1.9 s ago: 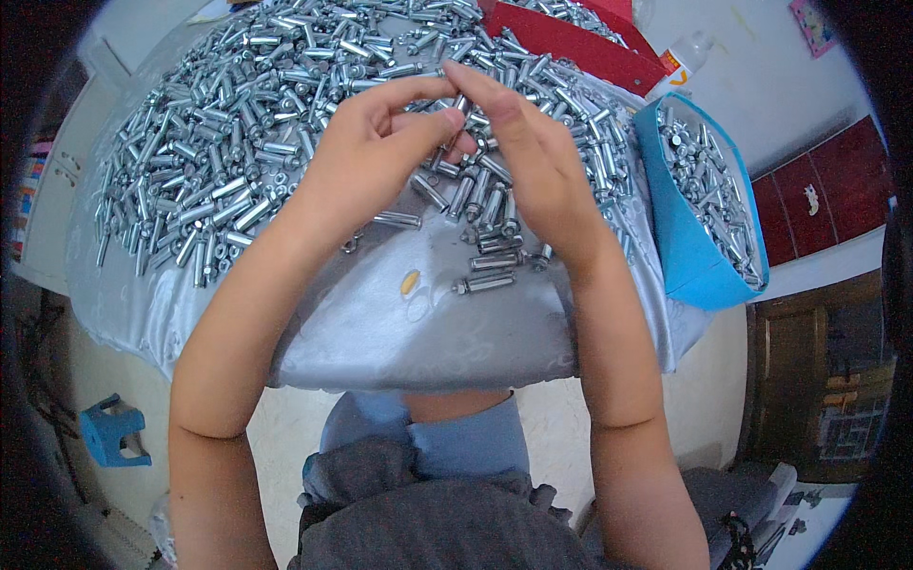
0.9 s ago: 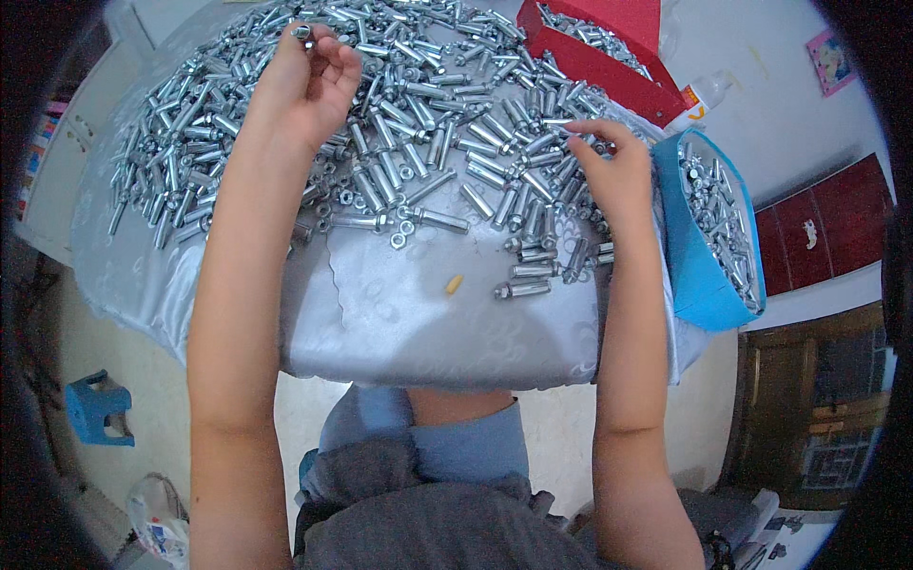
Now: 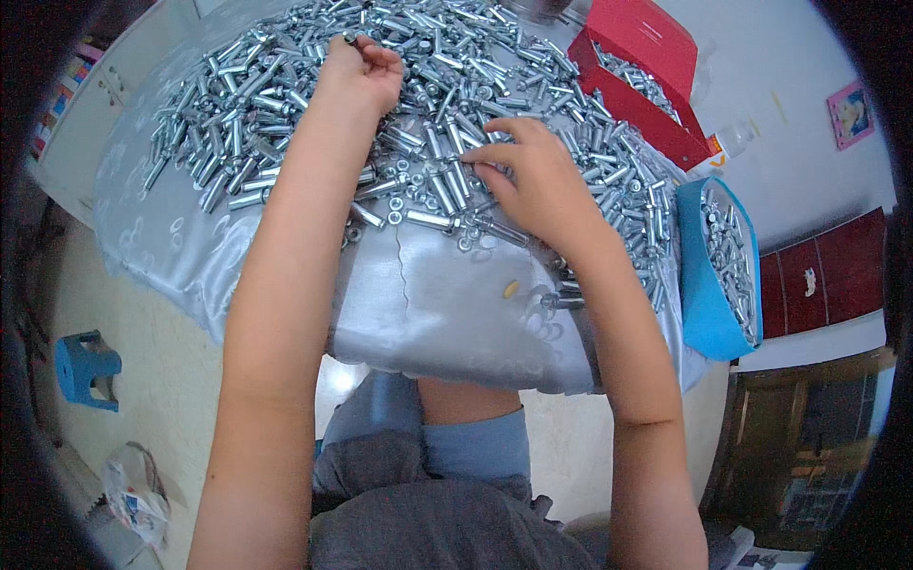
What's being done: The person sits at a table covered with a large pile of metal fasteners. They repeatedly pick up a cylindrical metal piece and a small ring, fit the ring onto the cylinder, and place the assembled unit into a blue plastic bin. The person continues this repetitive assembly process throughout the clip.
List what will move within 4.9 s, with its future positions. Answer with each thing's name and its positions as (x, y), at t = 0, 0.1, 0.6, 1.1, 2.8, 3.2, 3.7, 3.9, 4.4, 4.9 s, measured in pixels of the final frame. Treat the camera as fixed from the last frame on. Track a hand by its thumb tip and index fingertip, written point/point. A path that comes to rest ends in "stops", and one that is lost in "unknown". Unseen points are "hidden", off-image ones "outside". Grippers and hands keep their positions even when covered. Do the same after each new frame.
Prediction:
silver sleeve anchor bolt: (352, 43) (355, 43) (378, 43) (423, 49) (553, 144) (562, 155) (557, 146) (529, 117) (542, 141) (542, 156)
left hand: (340, 39)/(360, 39) (341, 38)/(361, 39) (356, 39)/(385, 41) (418, 31)/(426, 46) (542, 115)/(538, 140) (577, 113)/(570, 167) (572, 124)/(559, 149) (541, 106)/(536, 132) (557, 125)/(540, 151) (563, 139)/(553, 161)
right hand: (486, 172)/(476, 156) (482, 173)/(475, 157) (493, 190)/(475, 171) (496, 193)/(501, 177) (583, 172)/(593, 162) (596, 161)/(590, 153) (576, 175)/(585, 163) (545, 216)/(544, 201) (554, 187)/(553, 179) (585, 164)/(576, 155)

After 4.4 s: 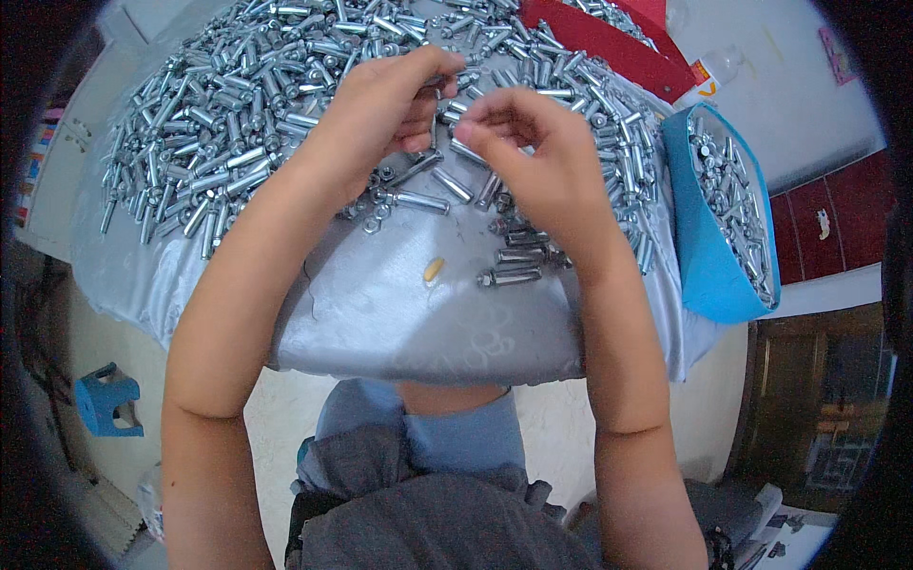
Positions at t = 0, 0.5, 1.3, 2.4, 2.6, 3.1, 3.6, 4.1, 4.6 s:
silver sleeve anchor bolt: (441, 83) (439, 100) hidden (355, 34) (369, 39) (412, 77) (458, 124) (450, 97) (458, 109)
small silver hex nut: (372, 225) (372, 225) (372, 225) (372, 225) (374, 231) (490, 96) (485, 130) (472, 94) (472, 110)
left hand: (456, 59)/(444, 95) (462, 73)/(455, 103) (502, 71)/(483, 118) outside/(377, 19) outside/(405, 30) (487, 99)/(463, 134) (476, 64)/(459, 136) (457, 59)/(444, 116) (466, 57)/(438, 130)
right hand: (470, 135)/(471, 125) (495, 97)/(488, 89) (486, 105)/(491, 93) (396, 244)/(388, 214) (392, 243)/(386, 215) (504, 86)/(491, 81) (501, 111)/(475, 120) (489, 111)/(478, 91) (478, 143)/(492, 123)

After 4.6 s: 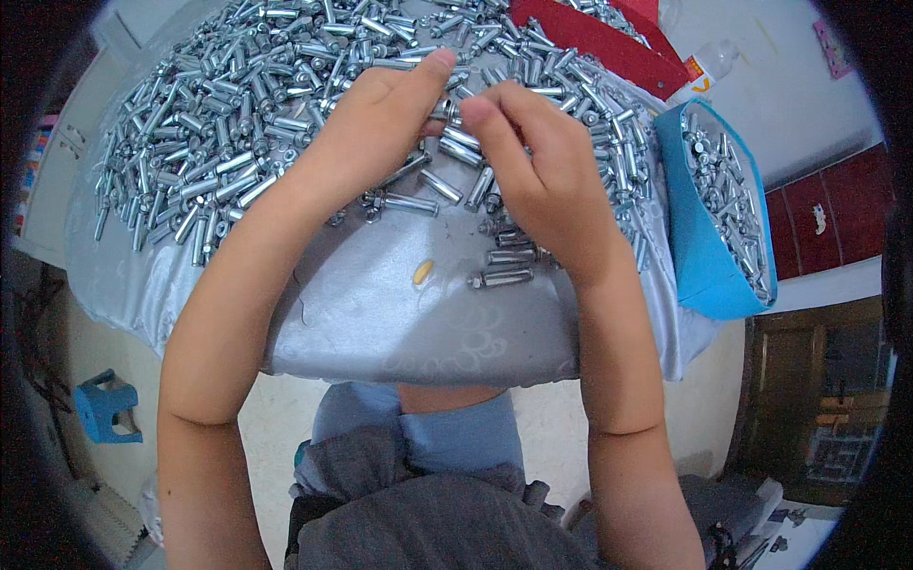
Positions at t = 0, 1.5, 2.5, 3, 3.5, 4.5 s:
silver sleeve anchor bolt: (444, 110) (444, 111) (444, 117) (446, 123) (458, 127) hidden
left hand: (451, 56)/(424, 131) (449, 62)/(425, 126) (455, 66)/(425, 140) (469, 79)/(432, 138) (464, 79)/(441, 135) (470, 92)/(445, 133)
right hand: (464, 144)/(478, 123) (470, 125)/(476, 106) (479, 146)/(493, 118) (468, 142)/(488, 129) (455, 143)/(466, 170) (483, 109)/(483, 150)

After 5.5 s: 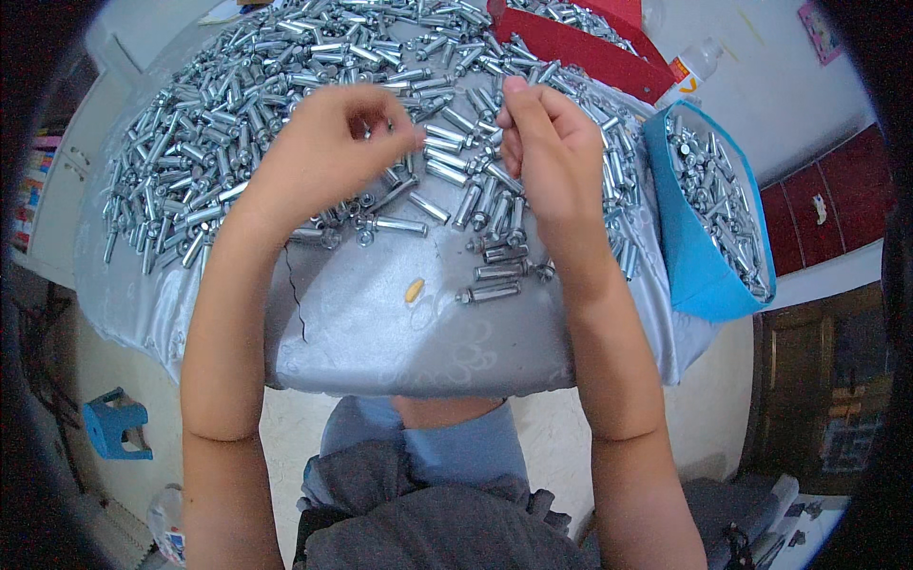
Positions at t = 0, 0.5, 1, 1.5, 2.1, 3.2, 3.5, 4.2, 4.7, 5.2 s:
bare threaded steel bolt: (392, 195) (400, 187) (392, 77) (395, 85) (416, 96) (412, 143) (421, 126) (422, 74) (422, 79) (431, 96)
silver metal sleeve tube: (448, 172) (436, 177) (465, 107) (465, 109) (476, 103) (436, 139) (435, 120) (523, 73) (480, 102) (479, 118)
left hand: (412, 141)/(396, 136) (385, 198)/(368, 186) (394, 74)/(405, 99) (403, 80)/(410, 90) (410, 91)/(413, 99) (406, 96)/(449, 117) (408, 100)/(442, 104) (396, 67)/(401, 81) (398, 59)/(405, 62) (412, 71)/(416, 79)
right hand: (510, 84)/(495, 125) (441, 182)/(455, 161) (473, 110)/(469, 106) (479, 111)/(462, 108) (490, 101)/(477, 101) (418, 165)/(431, 142) (436, 138)/(434, 124) (540, 79)/(530, 91) (481, 123)/(488, 98) (485, 131)/(477, 104)

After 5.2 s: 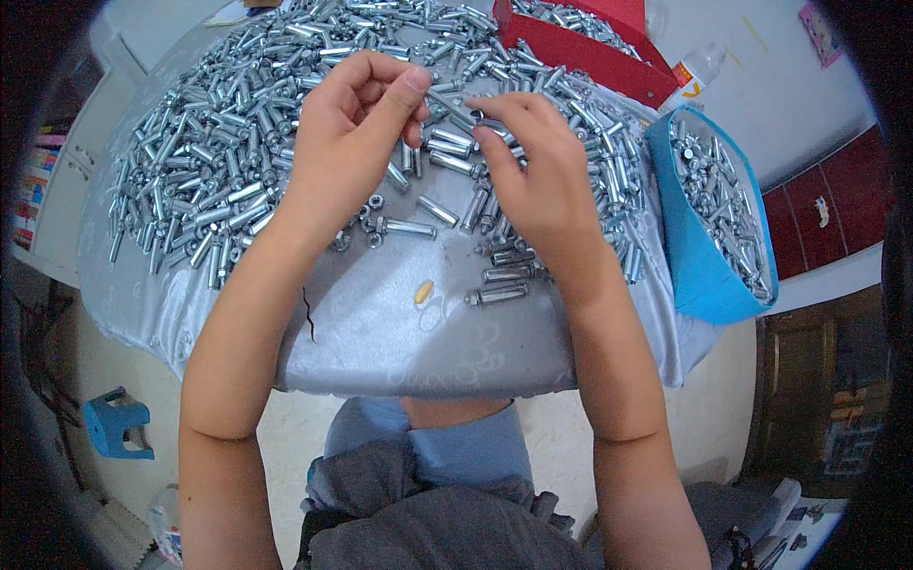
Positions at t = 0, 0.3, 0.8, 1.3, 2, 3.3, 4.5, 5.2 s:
bare threaded steel bolt: (444, 103) (433, 97) (442, 87) (440, 99) hidden (354, 61) (418, 147) (430, 140)
silver metal sleeve tube: (488, 124) (478, 124) (502, 114) (464, 101) hidden (349, 59) (412, 146) (424, 141)
left hand: (423, 77)/(427, 85) (414, 72)/(415, 79) (414, 73)/(423, 79) (433, 89)/(437, 104) (464, 113)/(449, 147) (343, 54)/(361, 72) (433, 125)/(423, 148) (447, 97)/(444, 144)
right hand: (493, 136)/(486, 110) (484, 135)/(473, 103) (484, 129)/(490, 90) (498, 107)/(500, 88) (484, 121)/(488, 103) (386, 175)/(379, 158) (450, 156)/(454, 140) (453, 152)/(462, 131)

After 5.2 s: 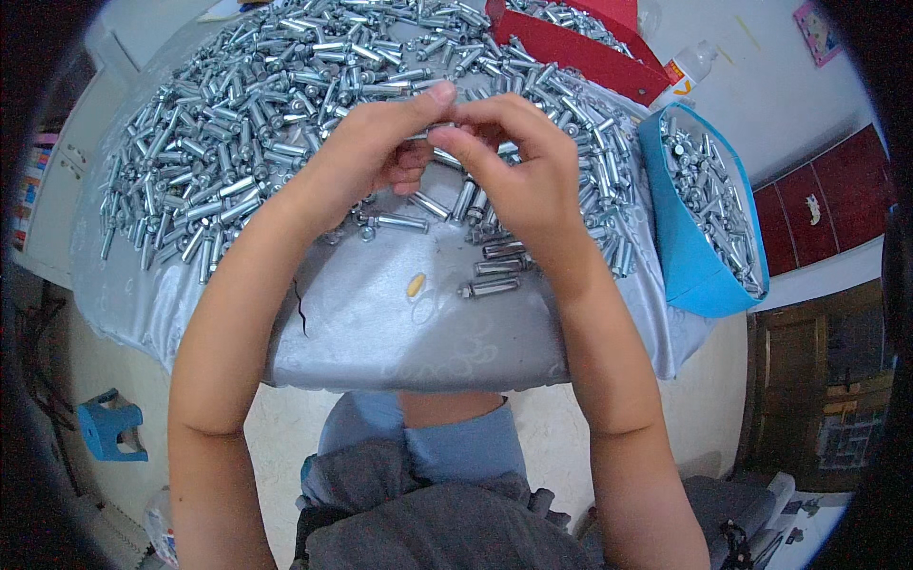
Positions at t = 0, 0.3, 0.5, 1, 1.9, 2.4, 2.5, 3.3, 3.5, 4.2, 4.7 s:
bare threaded steel bolt: (424, 133) (422, 108) (415, 107) (422, 132) (430, 138) (433, 141) (432, 141) (434, 136) (437, 131) (420, 124) (421, 113)
silver metal sleeve tube: (418, 134) (414, 111) (406, 110) (411, 135) (419, 140) (422, 142) (421, 142) (424, 140) (421, 137) (413, 128) (415, 116)
left hand: (442, 90)/(437, 137) (431, 82)/(430, 121) (421, 86)/(420, 120) (430, 108)/(426, 138) (441, 117)/(432, 143) (443, 115)/(442, 152) (444, 114)/(441, 148) (446, 115)/(437, 144) (444, 107)/(438, 136) (434, 98)/(430, 123) (430, 92)/(429, 119)
right hand: (447, 144)/(456, 124) (568, 78)/(573, 68) (646, 76)/(640, 73) (534, 147)/(531, 132) (499, 140)/(499, 134) (496, 140)/(496, 137) (495, 142)/(494, 134) (486, 114)/(483, 109) (469, 123)/(461, 117) (448, 131)/(445, 119) (496, 91)/(494, 82)

